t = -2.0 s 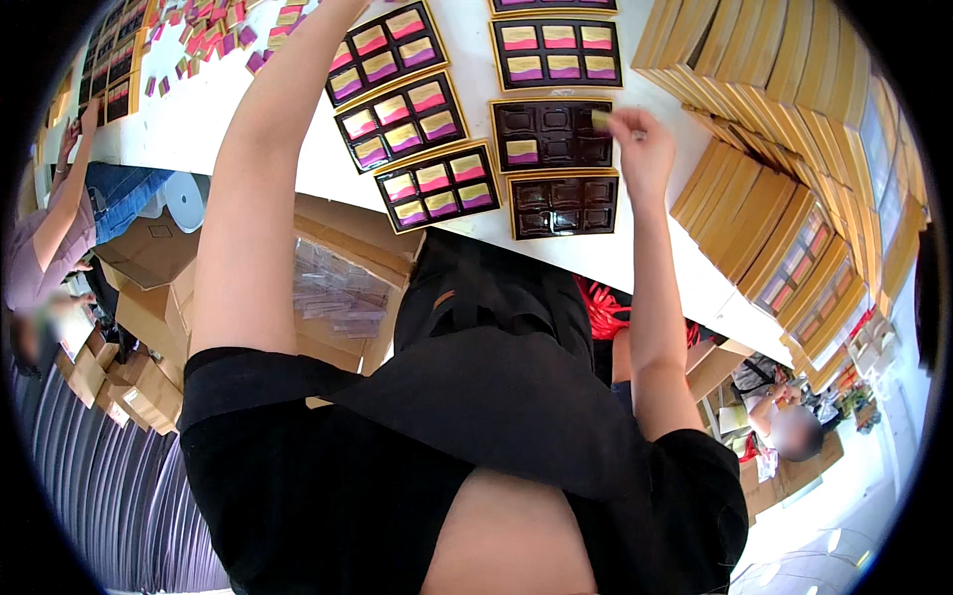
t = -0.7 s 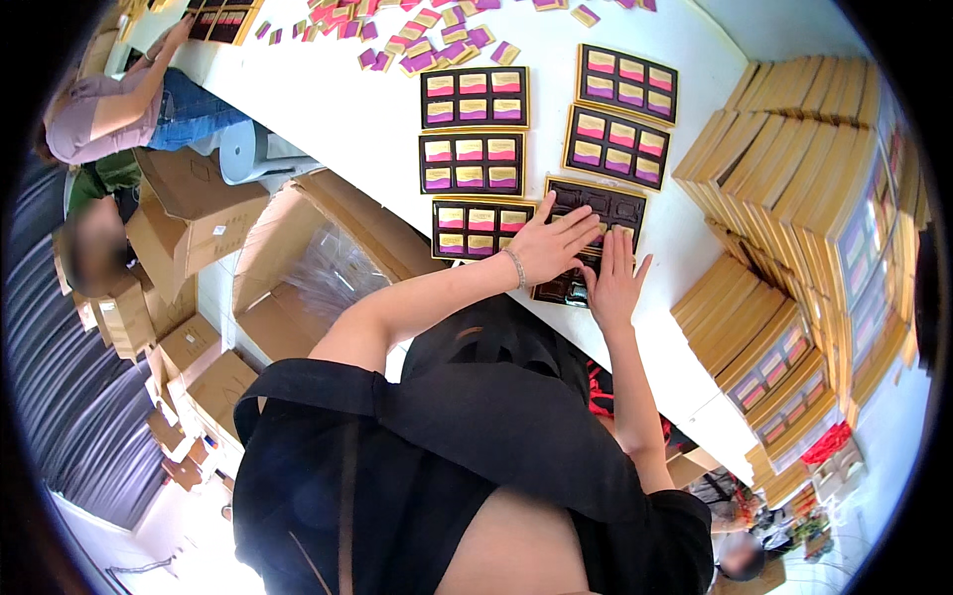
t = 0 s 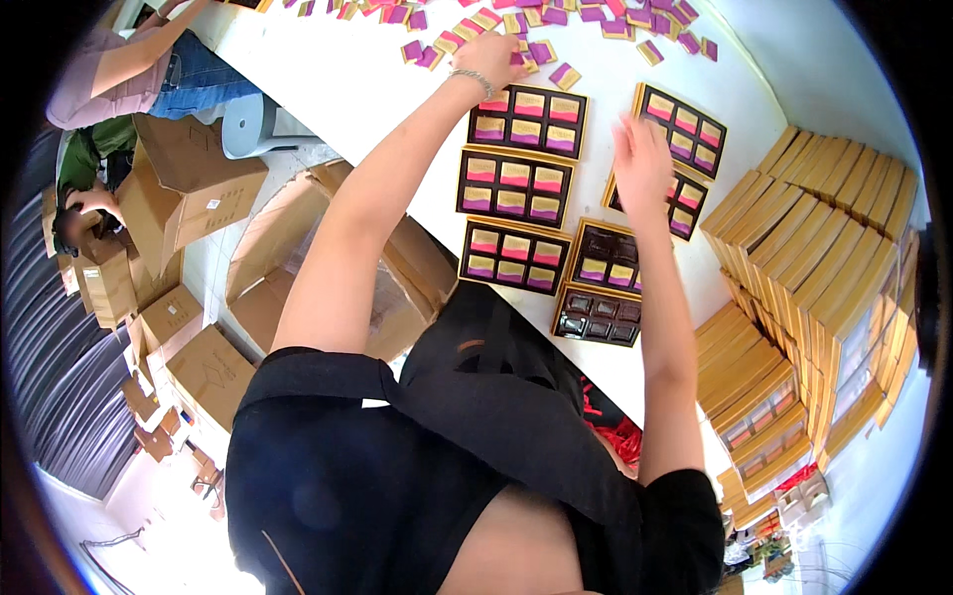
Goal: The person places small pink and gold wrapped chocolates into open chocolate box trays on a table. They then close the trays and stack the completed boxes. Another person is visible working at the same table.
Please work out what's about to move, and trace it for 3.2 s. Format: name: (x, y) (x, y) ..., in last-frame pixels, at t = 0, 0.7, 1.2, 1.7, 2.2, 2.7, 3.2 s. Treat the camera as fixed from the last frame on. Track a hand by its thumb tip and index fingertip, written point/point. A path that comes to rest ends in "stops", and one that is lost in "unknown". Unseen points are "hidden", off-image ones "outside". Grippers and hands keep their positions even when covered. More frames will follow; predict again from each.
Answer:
purple and gold wrapped chocolate: (564, 76) (565, 66) (630, 305) (602, 319) (608, 322) (601, 329) (601, 329)
purple and gold wrapped chocolate: hidden (530, 61) (581, 282) (567, 317) (579, 322) stops
purple and gold wrapped chocolate: hidden (527, 85) (561, 294) (553, 305) (547, 314) (563, 323) (596, 337)
left hand: (523, 69)/(515, 51) (533, 64)/(546, 70) (578, 281)/(586, 274) (566, 314)/(555, 312) (558, 298)/(558, 298) (559, 306)/(577, 309) (594, 326)/(603, 341)
right hand: (616, 134)/(625, 120) (575, 59)/(572, 56) (637, 296)/(636, 277) (605, 317)/(609, 319) (600, 323)/(609, 326) (592, 338)/(600, 322) (595, 363)/(605, 341)

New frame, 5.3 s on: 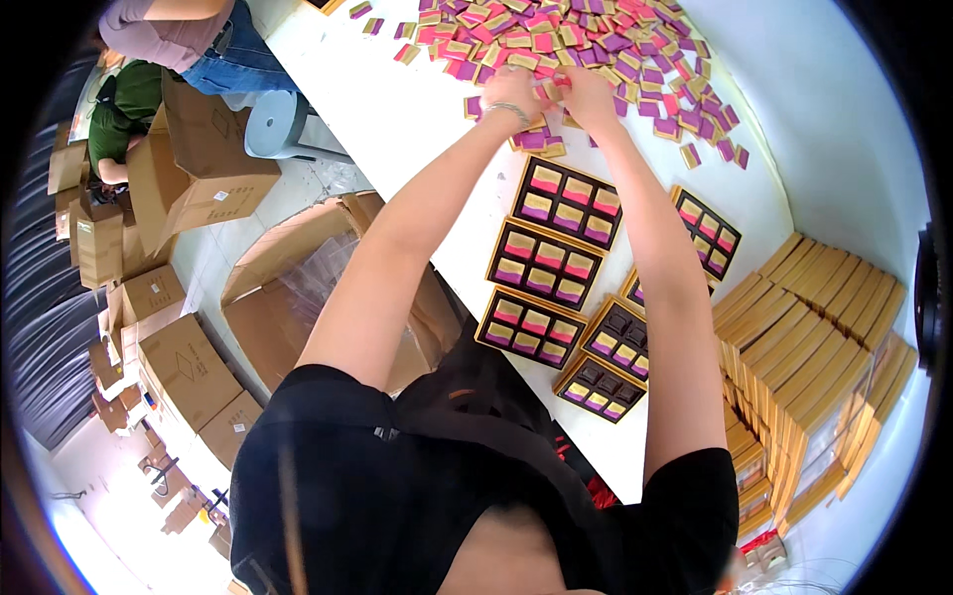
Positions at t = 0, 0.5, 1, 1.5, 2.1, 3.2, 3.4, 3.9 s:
pink and gold wrapped chocolate: hidden hidden hidden (691, 289) (630, 317) (639, 336) stops
pink and gold wrapped chocolate: hidden hidden hidden (702, 308) (649, 333) hidden hidden (657, 341)
pink and gold wrapped chocolate: hidden hidden hidden hidden (611, 307) (621, 327) (620, 330) hidden
pink and gold wrapped chocolate: hidden hidden hidden hidden (587, 319) (585, 341) (587, 339) (567, 319)
left hand: (551, 101)/(528, 81) (531, 83)/(528, 67) (531, 86)/(548, 60) (551, 89)/(548, 74) (610, 306)/(604, 298) (609, 330)/(624, 342) (610, 327)/(621, 342) (571, 292)/(591, 313)
right hand: (566, 85)/(563, 75) (560, 112)/(565, 86) (539, 82)/(554, 69) (699, 288)/(700, 277) (641, 327)/(645, 317) (654, 338)/(659, 326) (638, 340)/(639, 326) (613, 316)/(604, 294)

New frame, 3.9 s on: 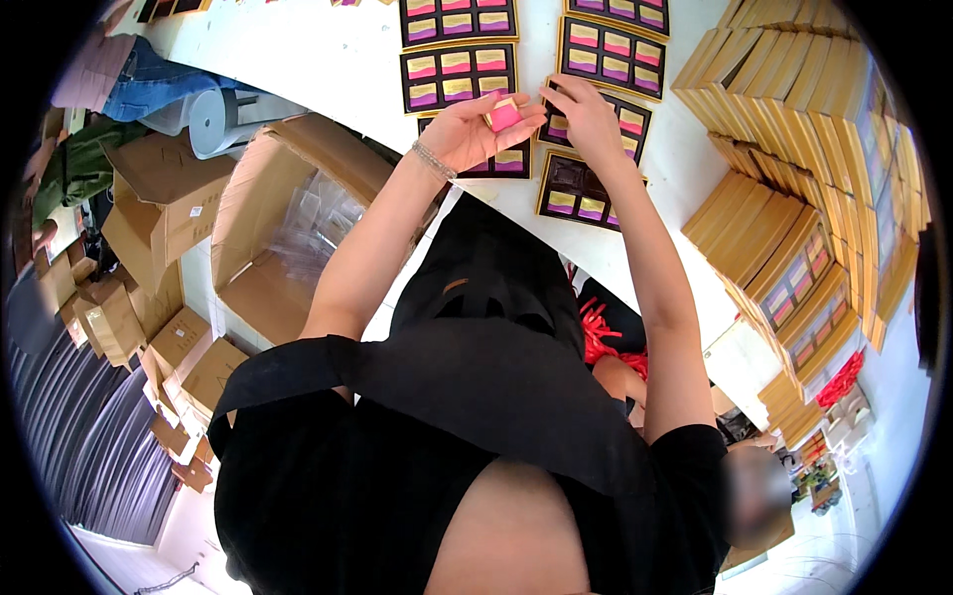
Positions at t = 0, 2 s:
pink and gold wrapped chocolate: (502, 115) (561, 181)
left hand: (490, 84)/(527, 100) (559, 174)/(554, 168)
right hand: (568, 112)/(545, 91) (628, 203)/(633, 190)

